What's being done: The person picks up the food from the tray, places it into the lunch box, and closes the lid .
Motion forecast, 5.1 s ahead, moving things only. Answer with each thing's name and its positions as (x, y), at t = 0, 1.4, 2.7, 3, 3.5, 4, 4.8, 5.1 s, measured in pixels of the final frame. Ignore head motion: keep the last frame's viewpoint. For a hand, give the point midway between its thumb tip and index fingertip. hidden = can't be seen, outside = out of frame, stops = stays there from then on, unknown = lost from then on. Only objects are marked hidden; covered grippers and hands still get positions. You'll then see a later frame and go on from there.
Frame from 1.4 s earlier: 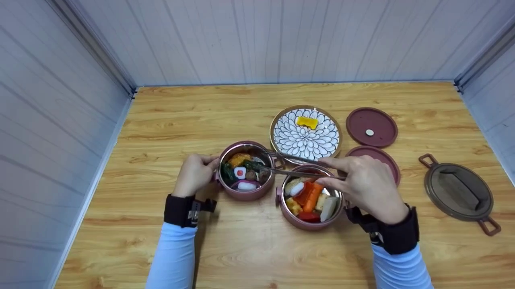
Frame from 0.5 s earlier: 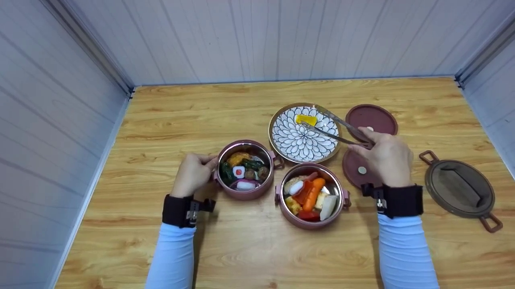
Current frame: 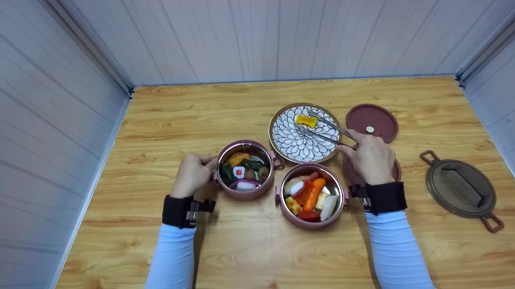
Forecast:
metal tongs: (329, 131) (286, 157) (283, 160) (283, 161) (281, 165) (270, 164) stops
yellow food piece: (306, 120) (249, 151) (253, 154) stops
right hand: (339, 137) (299, 163) (294, 166) (292, 166) (290, 170) (284, 164) (284, 170) (283, 171)

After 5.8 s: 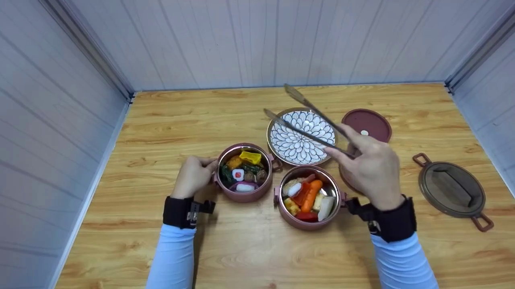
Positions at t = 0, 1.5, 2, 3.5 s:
metal tongs: (315, 126) (318, 135) stops
round maroon lid with white valve: (356, 177) (356, 177) (356, 177) (384, 174)
right hand: (329, 137) (329, 134) (367, 129) (402, 166)

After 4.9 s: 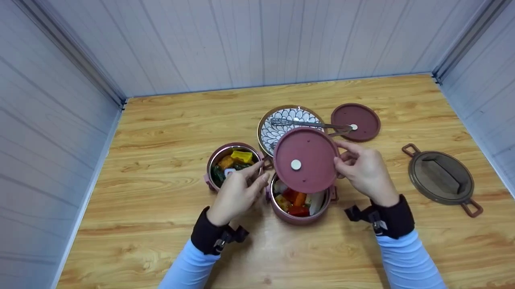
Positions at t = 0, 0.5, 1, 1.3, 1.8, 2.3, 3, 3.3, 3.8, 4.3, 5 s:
round maroon lid with white valve: (306, 160) (297, 173) (301, 182) (301, 185) stops
left hand: (264, 165) (266, 168) (272, 177) (273, 179) (274, 182) (274, 182) (278, 183) (282, 188) (282, 188) (282, 188) (290, 188)
right hand: (332, 150) (320, 162) (320, 170) (320, 172) (322, 178) (323, 179) (324, 173) (319, 182) (318, 181) (318, 181) (306, 185)

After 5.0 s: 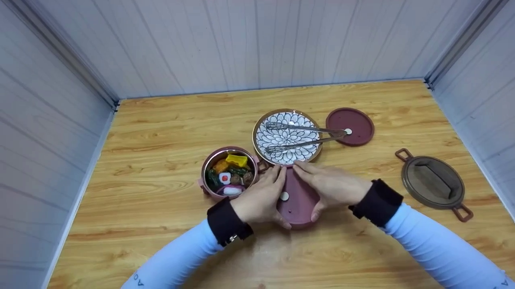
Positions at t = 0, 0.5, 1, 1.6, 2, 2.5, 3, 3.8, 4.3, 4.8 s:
round maroon lid with white valve: (350, 126) (350, 126) (350, 126) (350, 126) (350, 126) (350, 126) (350, 126) (377, 124) (360, 132) (301, 158)
left hand: (285, 193) (285, 194) (278, 193) (281, 194) (283, 194) (262, 167) (216, 150) (224, 155) (233, 160) (244, 161)
right hand: (301, 190) (299, 191) (312, 187) (310, 187) (314, 182) (367, 126) (369, 130) (398, 122) (385, 132) (324, 148)

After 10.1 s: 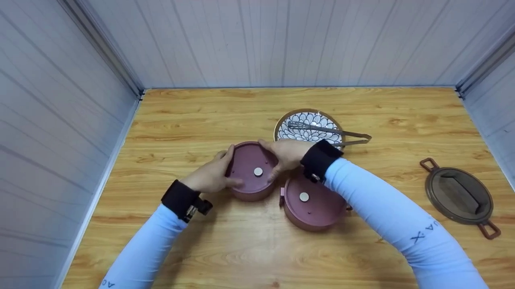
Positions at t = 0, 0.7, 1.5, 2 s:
round maroon lid with white valve: (252, 167) (241, 170) (242, 171) (246, 155)
maroon steel-lined lunch box bowl: (252, 175) (242, 178) (242, 178) (248, 164)
left hand: (237, 160) (220, 161) (218, 164) (222, 149)
right hand: (259, 157) (261, 165) (257, 162) (263, 137)

